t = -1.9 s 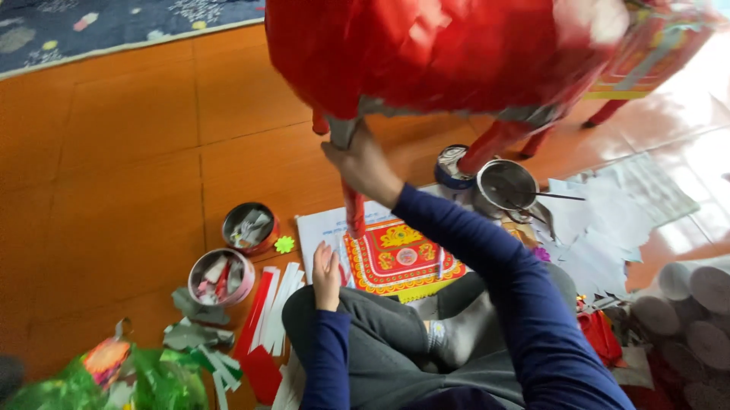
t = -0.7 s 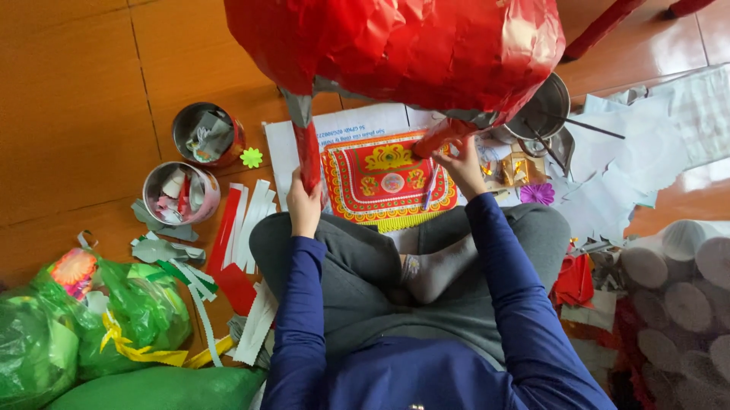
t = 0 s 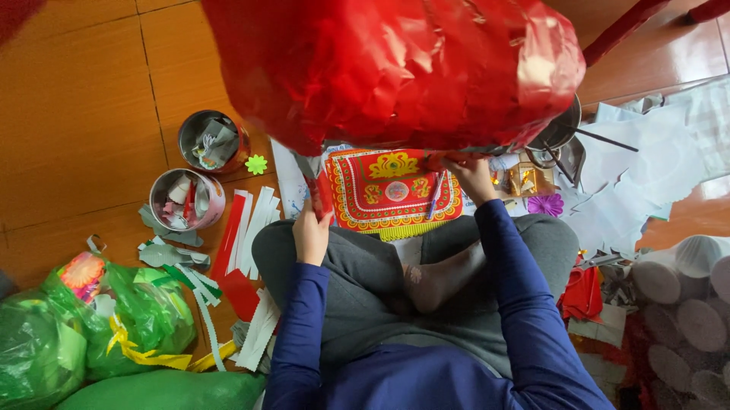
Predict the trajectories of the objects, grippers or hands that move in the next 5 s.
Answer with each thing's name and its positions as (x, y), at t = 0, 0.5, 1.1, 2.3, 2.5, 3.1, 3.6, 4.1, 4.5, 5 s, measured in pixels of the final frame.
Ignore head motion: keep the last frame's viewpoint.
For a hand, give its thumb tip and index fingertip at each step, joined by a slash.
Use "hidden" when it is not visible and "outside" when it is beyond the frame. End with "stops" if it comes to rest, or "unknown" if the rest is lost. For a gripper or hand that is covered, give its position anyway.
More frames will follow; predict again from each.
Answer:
red paper horse: (394, 68) (374, 65) (371, 61) (392, 51) (386, 61) (385, 63) (381, 60) (385, 68) (374, 66) (375, 65)
long glue brush: (557, 161) (557, 161) (519, 158) (169, 105) (219, 33) (210, 104) (331, 205) (429, 181) (551, 155) (507, 160)
left hand: (332, 211)/(318, 199) (335, 212)/(319, 196) (321, 212)/(300, 193) (335, 212)/(328, 202) stops
right hand: (439, 160)/(441, 153) (455, 165)/(465, 146) (508, 176)/(512, 175) (367, 143)/(342, 102) (397, 120)/(381, 72) (369, 117)/(360, 77) (359, 215)/(360, 211) (433, 206)/(434, 193) (515, 187)/(511, 170) (467, 185)/(476, 178)

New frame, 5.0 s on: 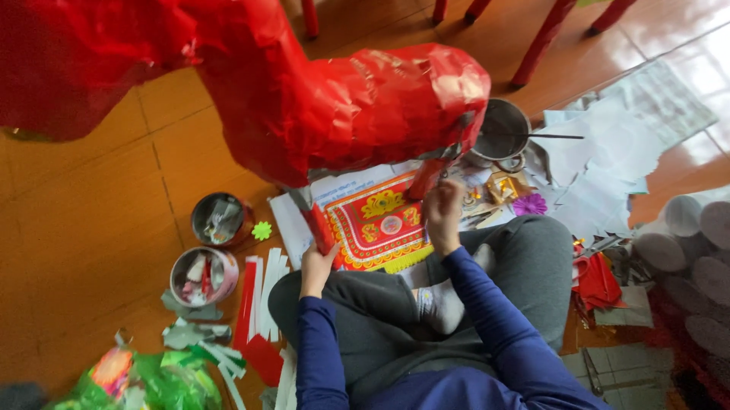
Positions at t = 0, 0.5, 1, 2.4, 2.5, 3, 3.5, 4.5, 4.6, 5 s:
red paper horse: (336, 114) (341, 113) (332, 110) (356, 145) stops
long glue brush: (454, 154) (307, 196) (472, 143) (475, 159) (478, 147) (490, 144) (407, 225) (410, 220) (418, 240) (419, 261)
left hand: (341, 246)/(329, 239) (339, 242)/(326, 235) (340, 244)/(328, 239) (426, 238)/(418, 220) (434, 238)/(425, 221) (441, 241)/(443, 232) (380, 272)/(357, 238) (391, 275)/(392, 274) (391, 276)/(389, 276) (387, 284)/(386, 290)
right hand: (439, 192)/(445, 183) (333, 220)/(329, 217) (466, 184)/(459, 170) (487, 178)/(478, 179) (491, 172)/(483, 171) (493, 182)/(494, 171) (429, 237)/(419, 229) (434, 239)/(423, 228) (445, 255)/(436, 250) (446, 266)/(440, 266)

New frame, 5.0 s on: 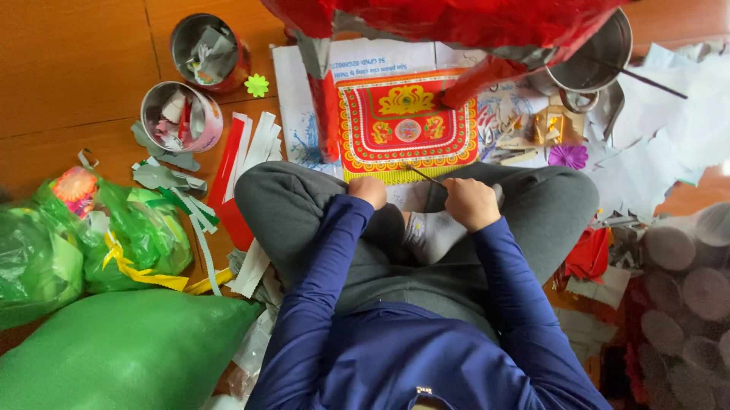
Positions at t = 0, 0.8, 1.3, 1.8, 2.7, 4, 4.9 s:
long glue brush: (427, 178) (471, 161) (583, 72) (561, 97) stops
silver paper cutout: (163, 177) (163, 177) (163, 177) (163, 177) (144, 180) (336, 151) (401, 120)
left hand: (382, 189)/(378, 194) (398, 174)/(396, 173) (398, 167)/(395, 167) (296, 158)/(289, 151) (170, 177)/(172, 169) (349, 192)/(350, 170) (407, 120)/(407, 97)
right hand: (455, 194)/(447, 191) (503, 188)/(502, 182) (603, 107)/(595, 98) (472, 159)/(470, 150) (470, 169)/(466, 161) (389, 173)/(382, 164) (398, 138)/(402, 134)

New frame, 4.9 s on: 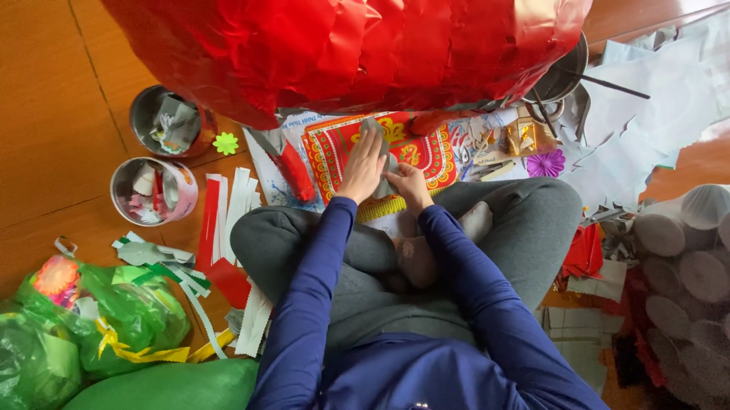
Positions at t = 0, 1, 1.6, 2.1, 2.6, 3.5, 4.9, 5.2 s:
red and yellow patterned paper saddle sheet: (382, 163) (382, 163) (382, 163) (382, 163) (382, 163) (382, 163) (394, 182) (385, 222)
silver paper cutout: (380, 157) (386, 165) (374, 163) (378, 174) (378, 174) (378, 174) (402, 189) (392, 238)
left hand: (386, 155)/(381, 132) (394, 164)/(388, 125) (378, 220)/(375, 200) (342, 196)/(311, 180) (332, 197)/(315, 185) (341, 190)/(336, 181) (390, 149)/(389, 148) (396, 246)/(409, 235)
right hand: (380, 172)/(383, 167) (396, 215)/(382, 193) (383, 188)/(381, 168) (386, 195)/(381, 184) (378, 203)/(379, 199) (342, 230)/(343, 214) (432, 189)/(428, 176) (450, 184)/(467, 153)

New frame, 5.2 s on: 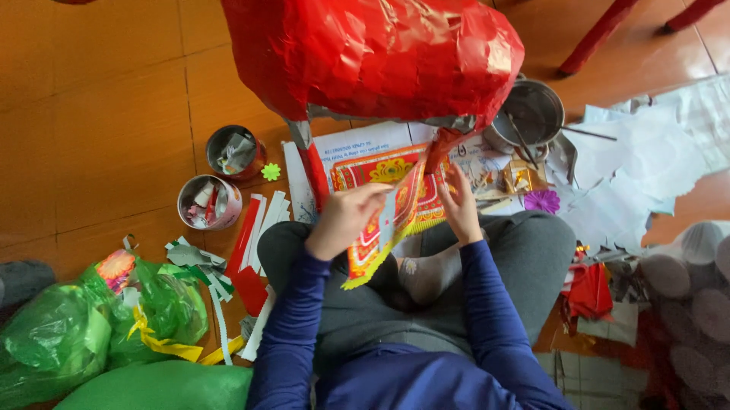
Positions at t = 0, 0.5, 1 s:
red and yellow patterned paper saddle sheet: (388, 222) (395, 206) (395, 157)
silver paper cutout: (387, 219) (396, 205) (395, 156)
left hand: (382, 201)/(392, 192) (304, 171)/(313, 181) (300, 111)/(301, 130)
right hand: (439, 185)/(454, 162) (490, 160)/(489, 153) (504, 117)/(501, 121)

